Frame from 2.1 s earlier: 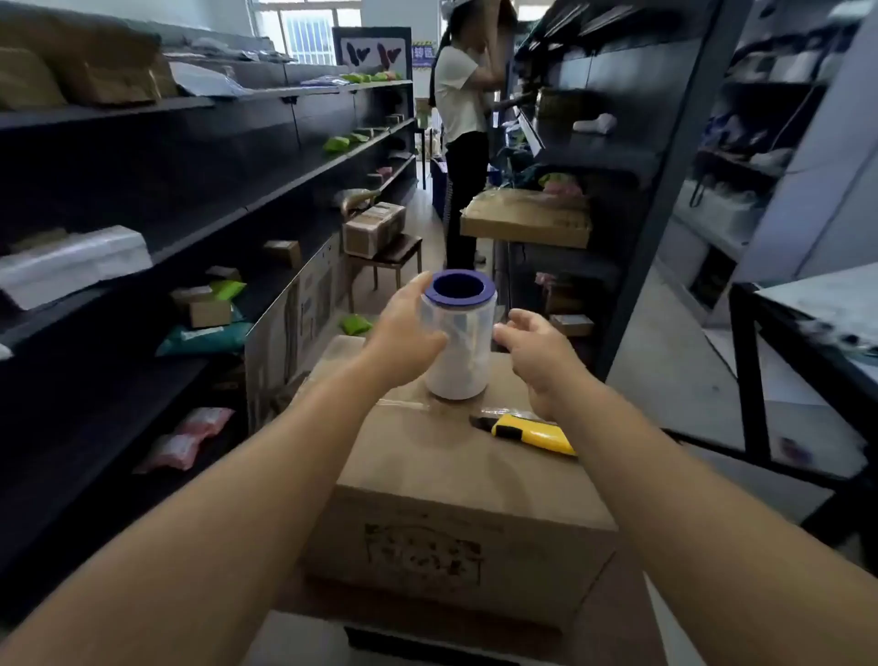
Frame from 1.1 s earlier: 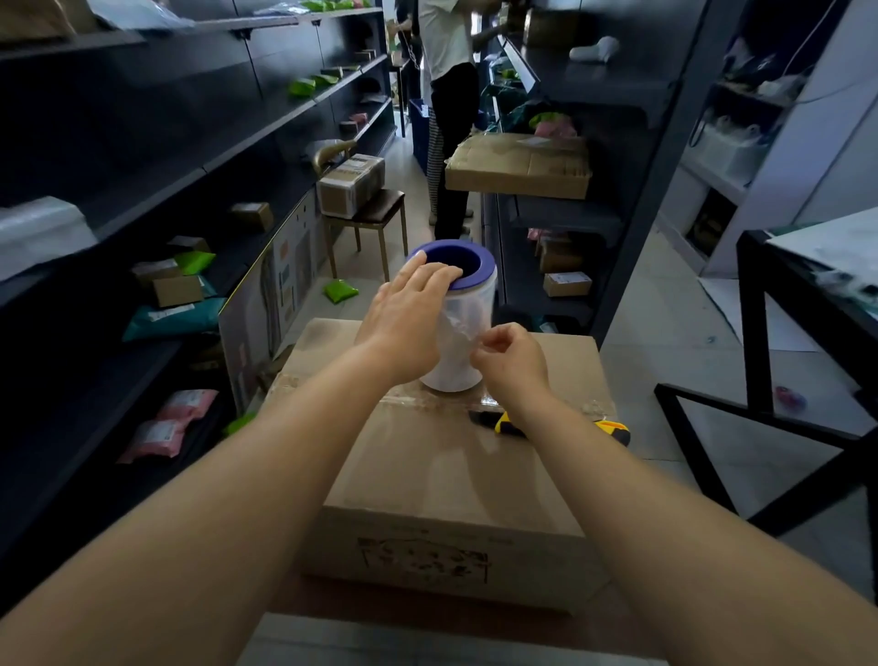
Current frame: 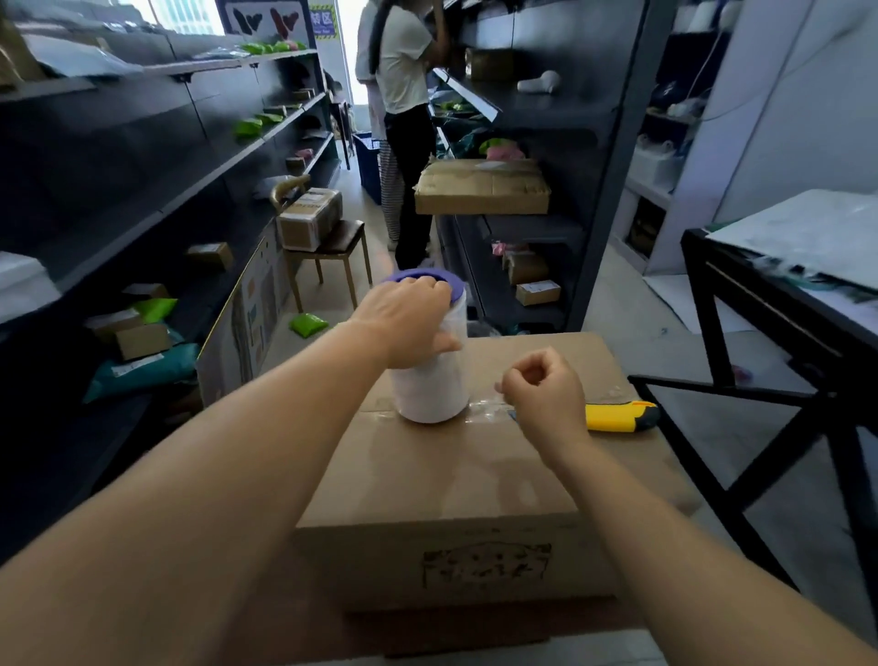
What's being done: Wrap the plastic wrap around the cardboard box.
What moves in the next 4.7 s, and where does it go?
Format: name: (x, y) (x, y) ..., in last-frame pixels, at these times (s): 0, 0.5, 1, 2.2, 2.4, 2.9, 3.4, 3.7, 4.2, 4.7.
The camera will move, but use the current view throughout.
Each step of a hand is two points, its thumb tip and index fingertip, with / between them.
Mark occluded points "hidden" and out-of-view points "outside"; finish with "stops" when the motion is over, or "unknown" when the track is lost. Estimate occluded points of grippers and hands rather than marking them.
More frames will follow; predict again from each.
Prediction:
plastic wrap roll with purple cap: (429, 347) (392, 376) (267, 425) (203, 517) (215, 509) (243, 496) (251, 490) (249, 492) stops
left hand: (468, 329)/(445, 299) (401, 386)/(396, 349) (315, 422)/(274, 393) (221, 542)/(215, 492) (235, 532)/(231, 480) (262, 515)/(254, 472) (272, 507)/(265, 467) (271, 510)/(264, 470) (264, 518)/(258, 474) (264, 519)/(257, 475)
right hand: (506, 375)/(510, 372) (479, 425)/(471, 414) (405, 441)/(396, 447) (304, 587)/(299, 586) (317, 580)/(315, 577) (341, 558)/(350, 557) (342, 555)/(368, 571) (348, 558)/(349, 582) (365, 559)/(386, 570) (329, 584)/(375, 563)

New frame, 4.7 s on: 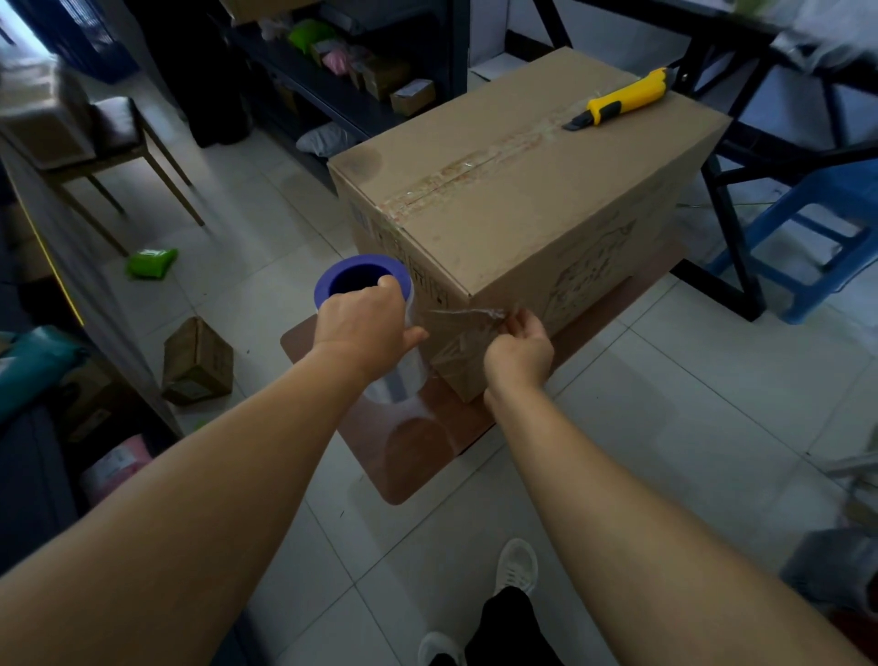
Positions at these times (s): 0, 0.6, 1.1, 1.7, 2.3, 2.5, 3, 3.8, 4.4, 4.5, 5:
plastic wrap roll with purple cap: (379, 328) (378, 333) (376, 332) (378, 340) (382, 313) (381, 307) (380, 303) (368, 301) (341, 275) (340, 273) (328, 263)
left hand: (425, 321)/(383, 293) (425, 324)/(385, 291) (424, 326)/(386, 295) (429, 329)/(387, 299) (424, 306)/(391, 274) (424, 306)/(387, 278) (372, 321)/(363, 294) (337, 285)/(347, 275) (310, 256)/(319, 246) (307, 257)/(316, 245) (266, 233)/(293, 232)
right hand: (501, 343)/(518, 313) (488, 354)/(522, 313) (480, 365)/(516, 323) (461, 368)/(493, 344) (428, 364)/(406, 348) (429, 364)/(409, 344) (417, 365)/(399, 349) (392, 377)/(393, 354) (354, 355)/(363, 329) (351, 355)/(361, 330) (315, 341)/(340, 329)

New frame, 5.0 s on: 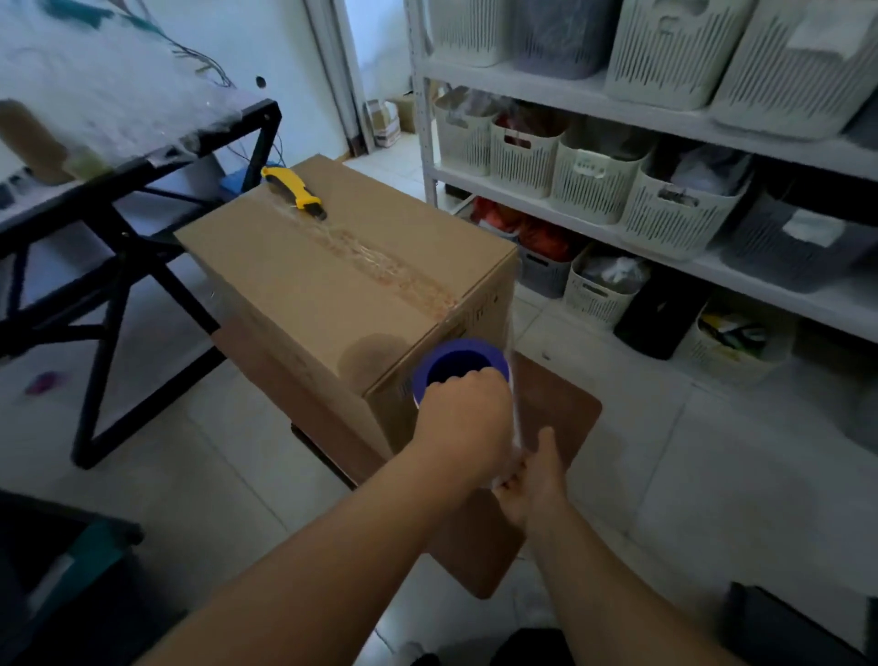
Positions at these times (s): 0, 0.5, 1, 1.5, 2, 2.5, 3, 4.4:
plastic wrap roll with purple cap: (471, 411) (431, 442) (380, 482) (302, 500) (264, 483) (267, 429) (271, 406) (189, 351)
left hand: (501, 414)/(492, 387) (459, 444)/(445, 419) (398, 493)/(394, 457) (297, 517)/(304, 481) (254, 505)/(261, 477) (236, 441)/(239, 424) (230, 408)/(247, 395) (122, 341)/(153, 330)
right hand: (543, 426)/(498, 442) (513, 449)/(460, 464) (477, 498)/(424, 519) (395, 525)/(345, 526) (357, 511)/(303, 518) (338, 482)/(314, 463) (332, 473)/(309, 448) (187, 431)/(197, 397)

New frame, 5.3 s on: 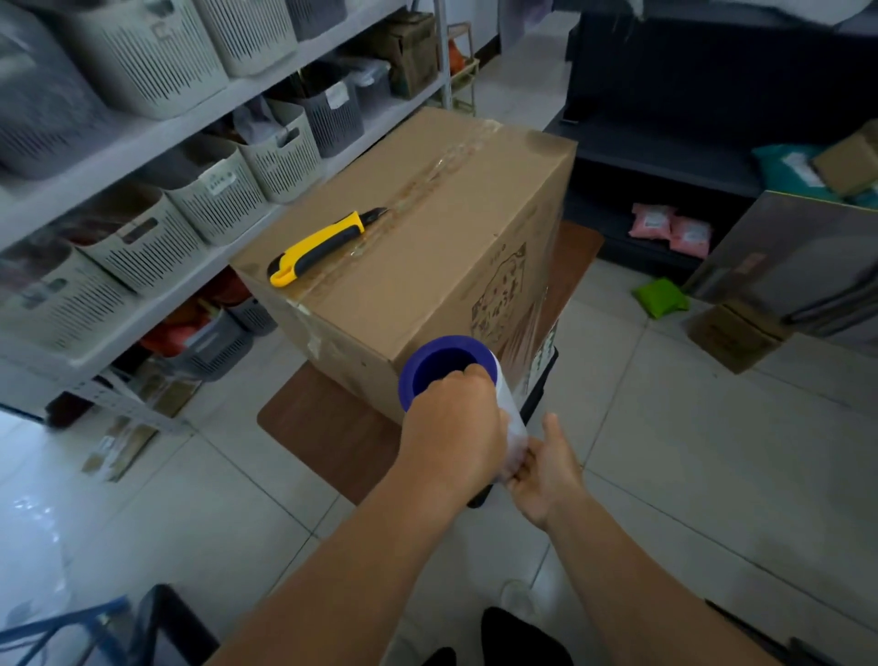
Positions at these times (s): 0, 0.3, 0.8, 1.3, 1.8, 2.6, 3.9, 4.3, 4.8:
plastic wrap roll with purple cap: (468, 408) (434, 432) (363, 455) (323, 441) (312, 430) (287, 410) (233, 351) (205, 332) (189, 310)
left hand: (501, 391)/(481, 375) (460, 422)/(443, 396) (378, 440)/(366, 424) (333, 418)/(317, 418) (310, 424)/(290, 419) (260, 410)/(270, 391) (177, 348)/(202, 332) (150, 327)/(176, 313) (133, 301)/(158, 289)
right hand: (546, 414)/(498, 428) (517, 445)/(469, 453) (457, 468)/(405, 473) (416, 450)/(372, 460) (410, 461)/(362, 458) (366, 472)/(329, 454) (253, 441)/(259, 394) (221, 418)/(227, 371) (210, 391)/(208, 352)

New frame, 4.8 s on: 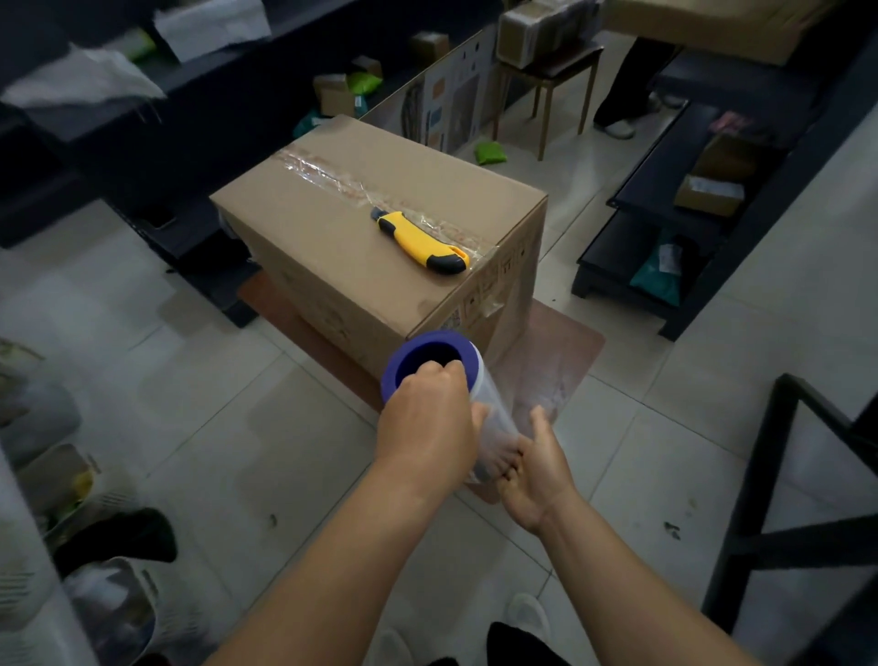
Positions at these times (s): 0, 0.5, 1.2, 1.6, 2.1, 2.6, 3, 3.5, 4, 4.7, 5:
plastic wrap roll with purple cap: (453, 405) (396, 415) (354, 400) (333, 376) (311, 353) (302, 349) (278, 334) (232, 321) (174, 284) (164, 236) (163, 219)
left hand: (488, 383)/(463, 370) (419, 393)/(399, 386) (373, 376)/(355, 371) (346, 367)/(344, 345) (305, 350)/(309, 335) (265, 338)/(281, 323) (238, 325)/(250, 312) (196, 309)/(198, 295) (146, 264)/(130, 250) (138, 218)/(134, 209) (138, 205)/(142, 196)
right hand: (536, 409)/(482, 429) (484, 434)/(432, 446) (436, 419)/(392, 424) (414, 417)/(365, 419) (384, 409)/(336, 397) (331, 426)/(336, 403) (293, 414)/(306, 389) (240, 401)/(262, 372) (185, 355)/(208, 329) (168, 297)/(182, 275) (163, 276)/(169, 253)

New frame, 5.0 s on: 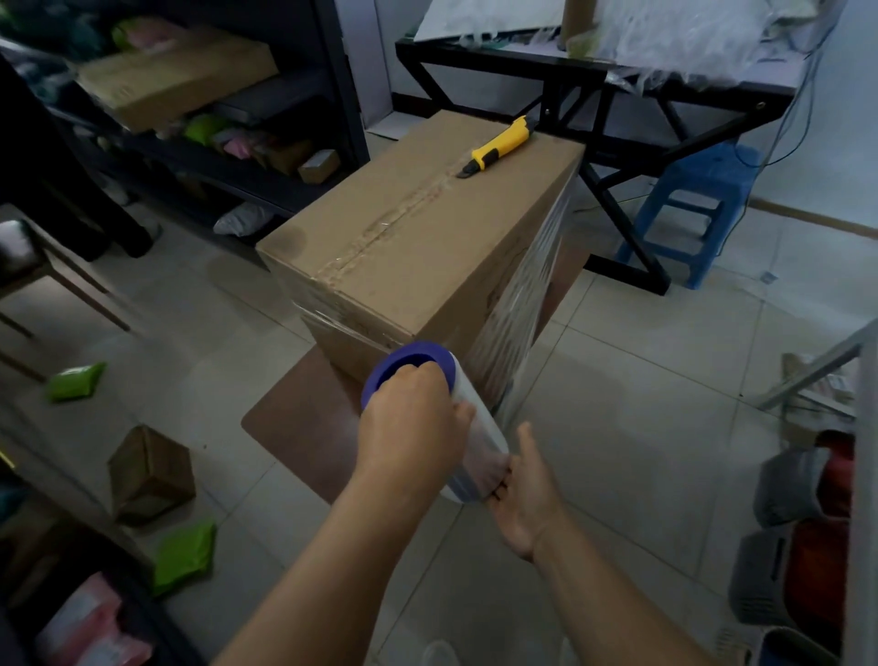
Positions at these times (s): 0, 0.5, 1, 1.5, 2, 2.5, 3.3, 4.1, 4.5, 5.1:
plastic wrap roll with purple cap: (438, 420) (388, 436) (351, 423) (325, 393) (307, 389) (282, 376) (264, 358) (272, 330) (295, 316) (313, 310)
left hand: (462, 386)/(440, 393) (412, 401)/(385, 409) (371, 386)/(341, 398) (335, 366)/(315, 365) (310, 373)/(295, 363) (262, 363)/(273, 345) (240, 344)/(256, 326) (238, 316)/(259, 304) (263, 303)/(283, 294) (272, 294)/(296, 290)
right hand: (519, 422)/(472, 441) (473, 439)/(422, 454) (432, 430)/(382, 447) (401, 417)/(367, 421) (382, 426)/(350, 420) (336, 435)/(327, 419) (300, 425)/(301, 406) (277, 394)/(297, 378) (292, 378)/(313, 364) (309, 367)/(330, 355)

